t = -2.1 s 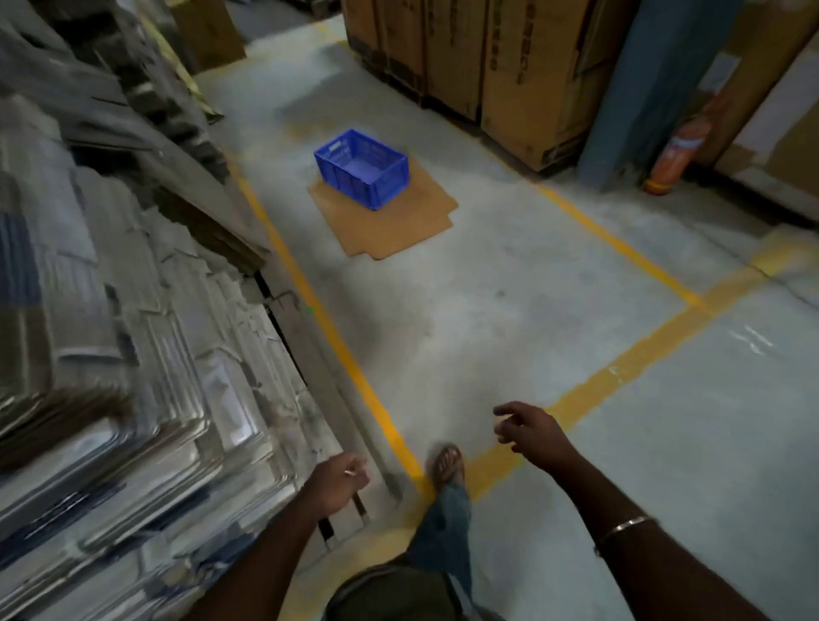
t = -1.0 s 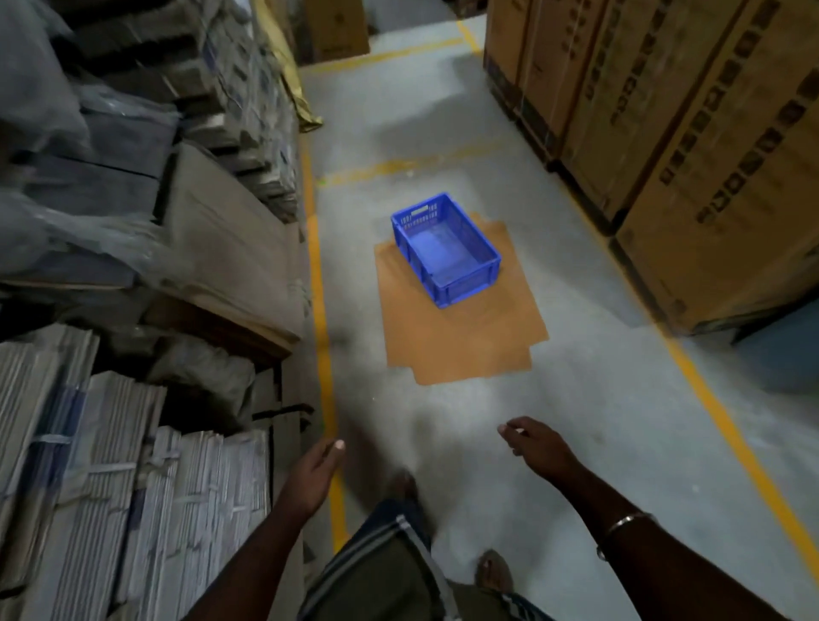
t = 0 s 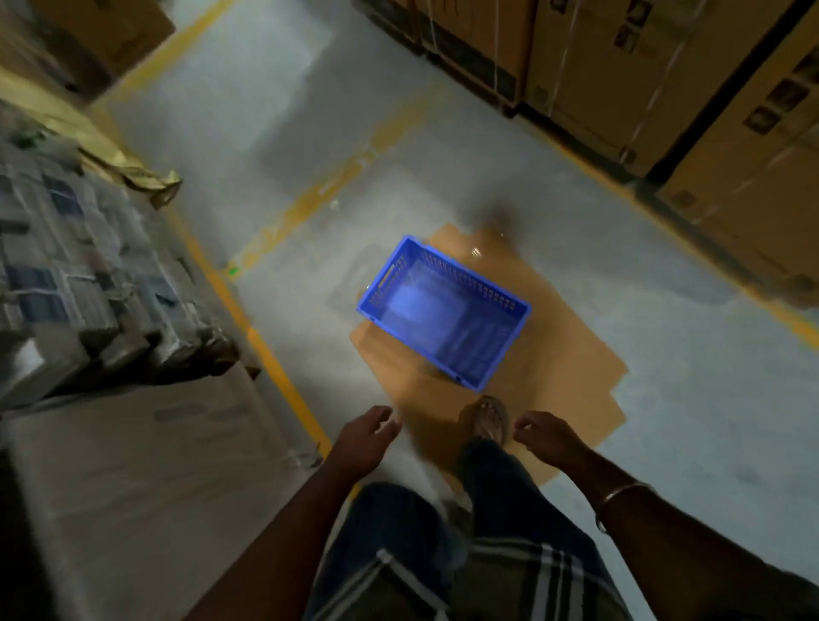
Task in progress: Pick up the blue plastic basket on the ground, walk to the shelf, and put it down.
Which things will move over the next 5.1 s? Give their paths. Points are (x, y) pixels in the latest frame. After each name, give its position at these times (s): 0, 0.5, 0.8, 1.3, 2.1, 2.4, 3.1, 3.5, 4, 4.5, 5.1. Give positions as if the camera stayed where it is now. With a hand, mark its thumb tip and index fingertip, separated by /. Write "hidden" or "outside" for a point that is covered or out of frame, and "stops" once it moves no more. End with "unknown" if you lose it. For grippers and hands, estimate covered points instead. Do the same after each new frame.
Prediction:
blue plastic basket with solid bottom: (443, 311) (443, 311) (443, 315) (441, 319) (574, 433) (746, 586) outside outside outside hidden hidden
left hand: (399, 423)/(394, 415) (385, 304)/(384, 306) (387, 281)/(375, 273) (382, 286)/(376, 283) (515, 303)/(516, 291) (738, 421)/(748, 411) outside outside unknown
right hand: (515, 434)/(518, 437) (488, 338)/(491, 342) (466, 361)/(482, 365) (484, 364)/(493, 375) outside outside outside outside unknown

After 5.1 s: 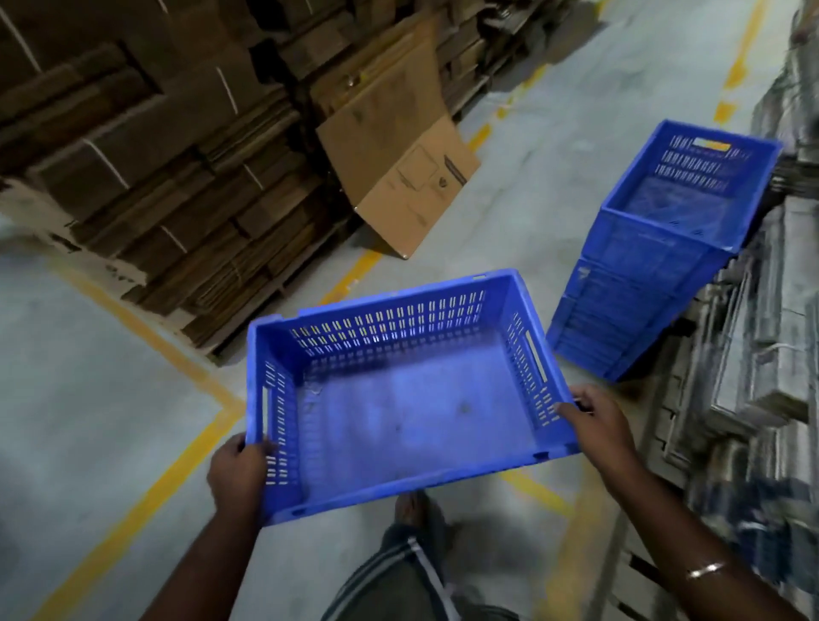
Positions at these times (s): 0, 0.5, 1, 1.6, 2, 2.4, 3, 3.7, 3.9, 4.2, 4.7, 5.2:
blue plastic basket with solid bottom: (407, 397) (484, 158) (610, 99) (644, 82) (674, 90) (699, 99) (718, 106) (720, 102) (724, 101) (729, 101) (719, 108) (716, 107)
right hand: (555, 408)/(560, 406) (587, 199)/(594, 205) (683, 125)/(677, 133) (649, 126)/(635, 126) (654, 127)/(647, 128) (658, 138)/(647, 135) (667, 145)/(654, 150) (673, 145)/(657, 149) (683, 145)/(670, 149) (673, 142)/(661, 153) (673, 149)/(655, 159) (669, 148)/(647, 154)

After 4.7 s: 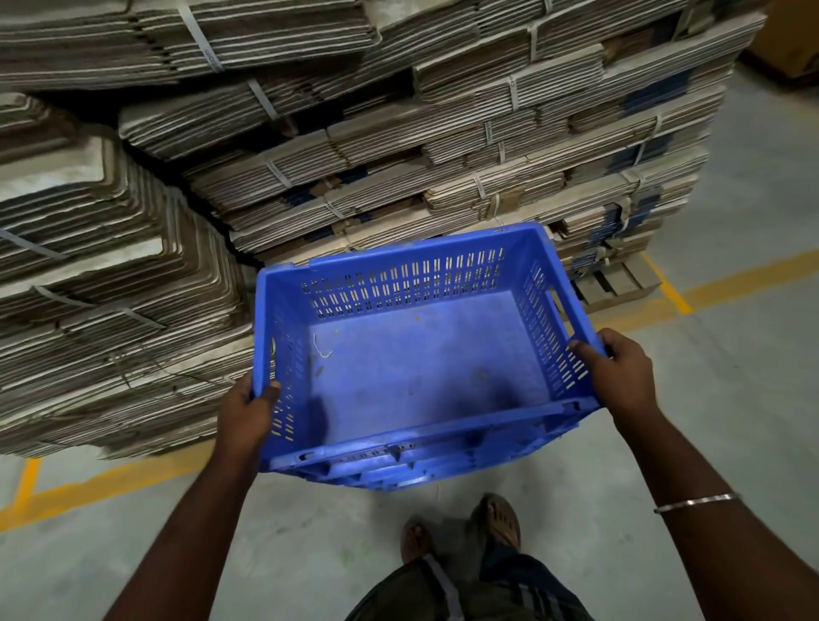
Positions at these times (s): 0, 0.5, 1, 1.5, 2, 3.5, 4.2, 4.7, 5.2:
blue plastic basket with solid bottom: (420, 352) (427, 353) (426, 350) (426, 354) (419, 355) (416, 353) (421, 353) (415, 357) (407, 364)
left hand: (276, 386)/(280, 382) (283, 389)/(282, 382) (288, 397)/(280, 381) (285, 398)/(275, 384) (285, 397)/(273, 383) (277, 399)/(259, 386) (282, 405)/(262, 385) (301, 401)/(273, 365) (338, 414)/(319, 365)
right hand: (577, 343)/(590, 360) (585, 346)/(605, 368) (585, 344)/(601, 362) (587, 353)/(600, 364) (586, 358)/(597, 357) (591, 382)/(586, 328) (593, 375)/(591, 334) (568, 374)/(587, 335) (593, 374)/(614, 351)

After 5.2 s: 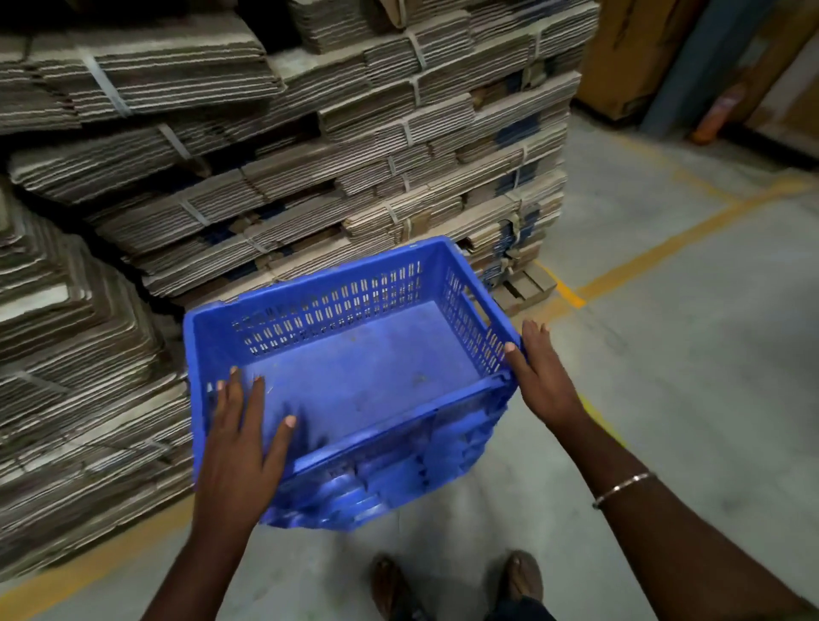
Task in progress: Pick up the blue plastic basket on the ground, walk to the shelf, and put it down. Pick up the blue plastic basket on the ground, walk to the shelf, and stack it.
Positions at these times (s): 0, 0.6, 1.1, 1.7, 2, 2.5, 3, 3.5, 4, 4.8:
left hand: (288, 423)/(262, 382) (612, 462)/(592, 407) outside outside outside outside outside outside outside outside
right hand: (507, 345)/(521, 327) (806, 493)/(805, 467) outside outside outside outside outside outside outside unknown

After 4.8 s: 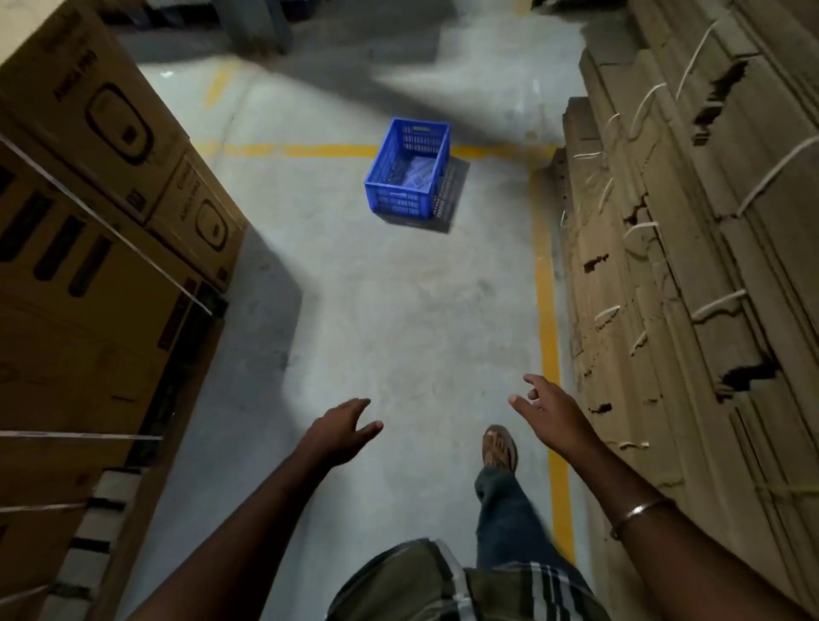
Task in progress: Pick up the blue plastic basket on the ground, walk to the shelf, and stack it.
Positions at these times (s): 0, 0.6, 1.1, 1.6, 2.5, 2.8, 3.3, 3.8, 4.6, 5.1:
blue plastic basket with slotted lattice bottom: (408, 168) (408, 168) (408, 168) (408, 168) (418, 198) (421, 218) (421, 248) (432, 239) (386, 262) (316, 456)
left hand: (380, 423)/(364, 402) (410, 263)/(395, 265) (404, 196)/(396, 202) (417, 226)/(410, 230) (408, 235)/(410, 243) (414, 246)/(402, 261) (404, 274)/(393, 282) (381, 258)/(381, 274) (351, 326)/(348, 346) outside
right hand: (512, 395)/(523, 378) (488, 226)/(495, 218) (444, 186)/(449, 184) (435, 210)/(437, 206) (428, 237)/(427, 243) (450, 206)/(446, 205) (468, 218)/(472, 215) (481, 201)/(483, 203) (435, 168)/(429, 168) (314, 310)/(293, 310)

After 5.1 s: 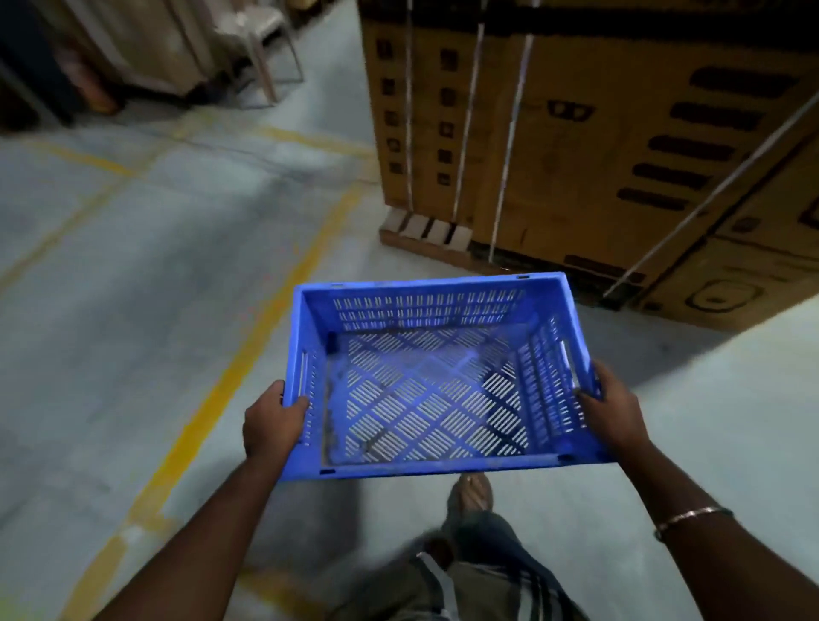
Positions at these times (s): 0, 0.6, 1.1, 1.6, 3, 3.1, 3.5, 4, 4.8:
blue plastic basket with slotted lattice bottom: (438, 378) (174, 294) outside outside hidden hidden hidden hidden hidden
left hand: (301, 401)/(297, 403) (55, 402)/(49, 420) outside outside unknown
right hand: (582, 396)/(583, 374) (301, 249)/(302, 233) (25, 252)/(17, 242) outside outside outside unknown

